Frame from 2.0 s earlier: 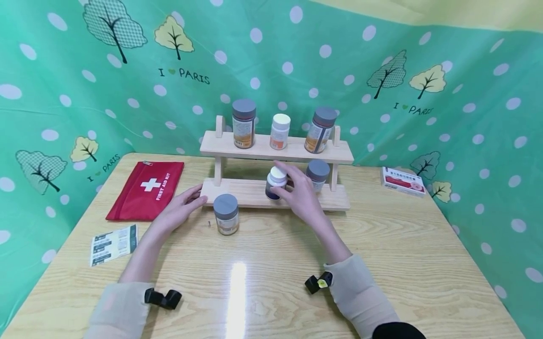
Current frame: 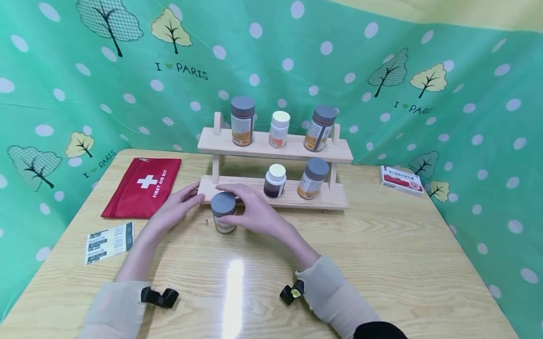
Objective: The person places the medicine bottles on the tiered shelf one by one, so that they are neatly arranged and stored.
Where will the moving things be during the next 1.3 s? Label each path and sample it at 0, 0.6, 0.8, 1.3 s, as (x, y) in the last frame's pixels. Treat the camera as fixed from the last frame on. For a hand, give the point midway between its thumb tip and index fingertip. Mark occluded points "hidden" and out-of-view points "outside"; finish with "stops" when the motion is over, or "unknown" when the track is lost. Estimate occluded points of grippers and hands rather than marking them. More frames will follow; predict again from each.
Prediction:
short medicine jar with gray lid: (224, 213) (227, 212) (229, 207) (232, 192)
right hand: (212, 204) (215, 203) (218, 198) (220, 184)

